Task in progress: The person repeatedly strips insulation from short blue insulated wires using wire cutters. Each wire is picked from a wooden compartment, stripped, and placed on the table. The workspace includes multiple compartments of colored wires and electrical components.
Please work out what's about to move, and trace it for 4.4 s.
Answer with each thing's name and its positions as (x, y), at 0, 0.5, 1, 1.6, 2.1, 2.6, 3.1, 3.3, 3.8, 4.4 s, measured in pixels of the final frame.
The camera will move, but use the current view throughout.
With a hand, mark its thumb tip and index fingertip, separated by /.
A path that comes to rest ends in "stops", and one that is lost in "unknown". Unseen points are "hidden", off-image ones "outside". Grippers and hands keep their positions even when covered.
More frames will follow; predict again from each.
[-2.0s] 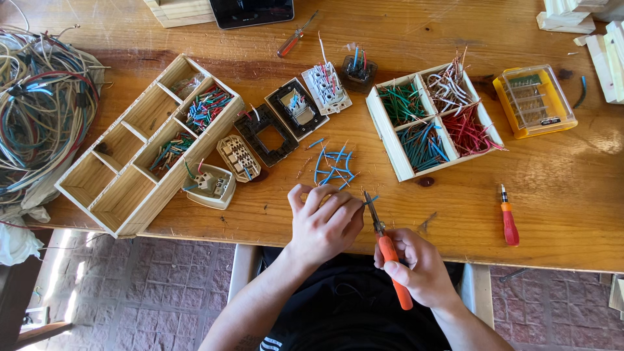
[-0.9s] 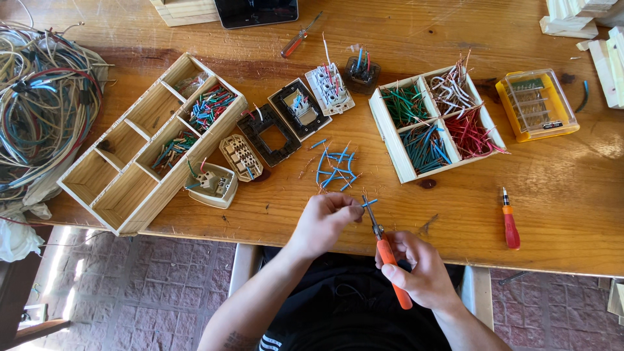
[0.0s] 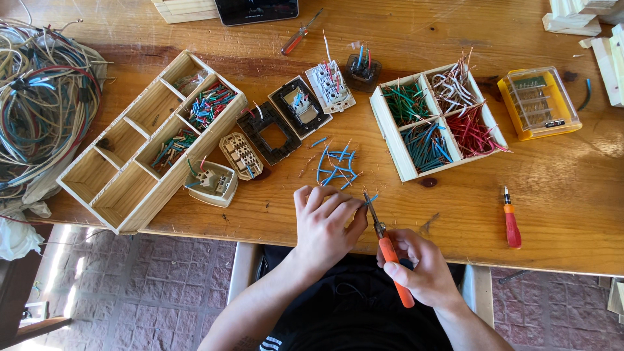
orange-handled cutters: (386, 248) (386, 247) (388, 247) (394, 242) (400, 213) (396, 207) stops
short blue wire: (369, 201) (368, 201) (370, 200) (363, 196) (369, 199) (373, 205) (425, 190) (400, 198) (379, 205) (370, 207)
left hand: (363, 201)/(359, 207) (363, 205)/(360, 206) (368, 207)/(364, 202) (357, 197)/(359, 206) (361, 200)/(364, 198) (368, 203)/(370, 202) (330, 180)/(330, 182) (357, 198)/(357, 196) (380, 213)/(381, 210) (363, 209)/(364, 208)
right hand: (383, 261)/(380, 243) (384, 261)/(381, 241) (384, 260)/(382, 241) (392, 260)/(392, 235) (379, 220)/(410, 188) (378, 205)/(375, 211) (425, 190)/(422, 189) (402, 199)/(396, 197) (382, 207)/(379, 205) (375, 211)/(370, 206)

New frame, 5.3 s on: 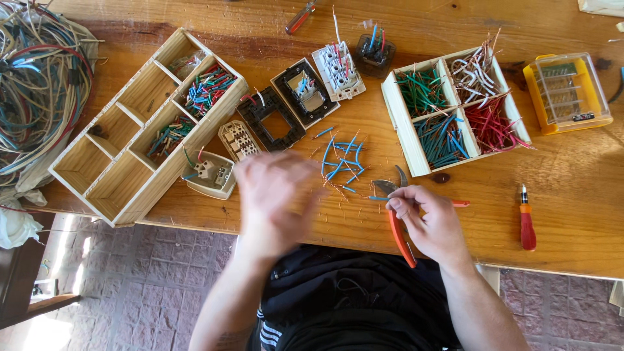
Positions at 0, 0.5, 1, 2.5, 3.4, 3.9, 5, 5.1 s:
short blue wire: (380, 199) (382, 207) (381, 208) (387, 209) (387, 210) (426, 195) hidden hidden
left hand: (324, 185)/(318, 169) (377, 206)/(374, 209) (382, 214)/(378, 205) (384, 218)/(383, 209) (378, 214)/(382, 212) (331, 167)/(333, 167) (344, 167)/(349, 161) (366, 175)/(372, 168)
right hand: (392, 198)/(391, 198) (388, 209)/(386, 209) (388, 206)/(389, 205) (401, 205)/(397, 205) (399, 205)/(396, 205) (437, 186)/(432, 187) (491, 133)/(492, 126) (484, 142)/(481, 137)

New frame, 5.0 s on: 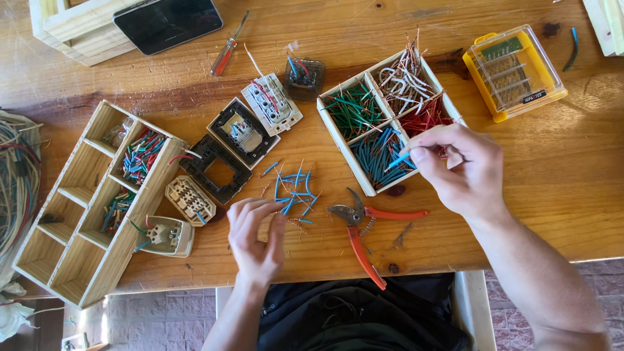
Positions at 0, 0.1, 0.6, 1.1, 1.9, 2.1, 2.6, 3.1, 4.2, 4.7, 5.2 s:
orange-handled cutters: (366, 226) (366, 226) (366, 226) (366, 226) (366, 226) (366, 226) (366, 226) (368, 224) (348, 288) stops
short bright blue wire: (398, 162) (394, 172) (360, 209) (284, 199) stops
short blue wire: hidden hidden hidden hidden (337, 235) (329, 246) (306, 258) (306, 252) (303, 259) (310, 250) (301, 260)
left hand: (278, 214)/(282, 206) (299, 219)/(303, 211) (303, 225)/(302, 220) (277, 210)/(275, 202) (338, 252)/(344, 244) (331, 256)/(336, 254) (310, 265)/(315, 264) (299, 254)/(302, 253) (303, 261)/(299, 261) (309, 255)/(309, 261) (299, 263)/(298, 265)
right hand: (416, 152)/(415, 145) (411, 163)/(407, 157) (366, 223)/(357, 221) (397, 146)/(394, 151) (340, 262)/(341, 250) (334, 274)/(336, 266) (327, 290)/(327, 284) (356, 256)/(381, 215) (341, 320)/(339, 278) (343, 315)/(343, 273) (344, 318)/(343, 278)

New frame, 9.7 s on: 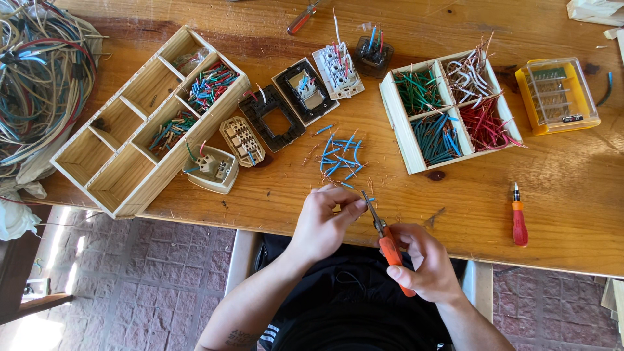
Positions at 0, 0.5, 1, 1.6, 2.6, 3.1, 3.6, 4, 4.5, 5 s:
orange-handled cutters: (387, 244) (389, 236) (398, 200) stops
short blue wire: (369, 201) (362, 193) (375, 197) (376, 196) (375, 201) (381, 203) (377, 206) (378, 211) stops
left hand: (367, 203)/(363, 211) (360, 195)/(362, 201) (367, 195)/(370, 198) (371, 193)/(368, 197) (369, 199)/(369, 201) (373, 200)/(373, 205) (373, 205)/(371, 203) (375, 210)/(367, 214) (378, 211)/(365, 216) (377, 214)/(363, 219)
right hand: (388, 268)/(388, 230) (388, 263)/(395, 219) (384, 212)/(395, 188) (379, 197)/(374, 196) (374, 204)/(376, 202) (384, 203)/(380, 200) (380, 205)/(377, 202) (379, 210)/(378, 208) (381, 212)/(382, 211) (385, 211)/(383, 212)

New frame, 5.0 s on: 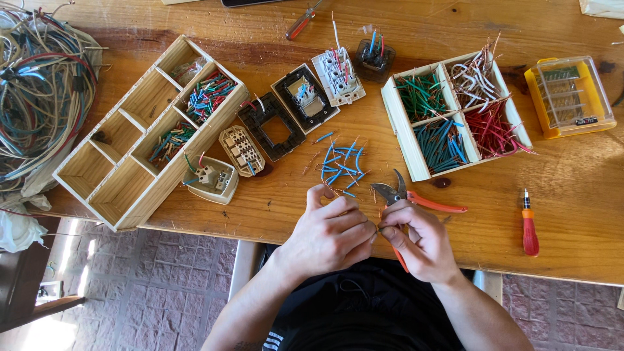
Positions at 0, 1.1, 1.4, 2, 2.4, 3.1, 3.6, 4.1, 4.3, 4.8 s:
short blue wire: (379, 229) (378, 224) (375, 220) (378, 223) (470, 184) (391, 214) (362, 227) hidden hidden hidden
left hand: (377, 232)/(363, 236) (377, 227)/(365, 233) (372, 221)/(360, 228) (373, 224)/(362, 232) (337, 193)/(328, 200) (384, 218)/(390, 210) (352, 227)/(355, 227) (159, 138)/(153, 131) (192, 128)/(192, 113) (328, 157)/(331, 146)
right hand: (386, 226)/(384, 227) (386, 220)/(382, 221) (376, 223)/(375, 216) (380, 221)/(379, 220) (470, 185)/(471, 182) (388, 216)/(384, 213) (365, 227)/(360, 226) (471, 177)/(468, 175) (472, 159)/(448, 149) (458, 133)/(455, 138)

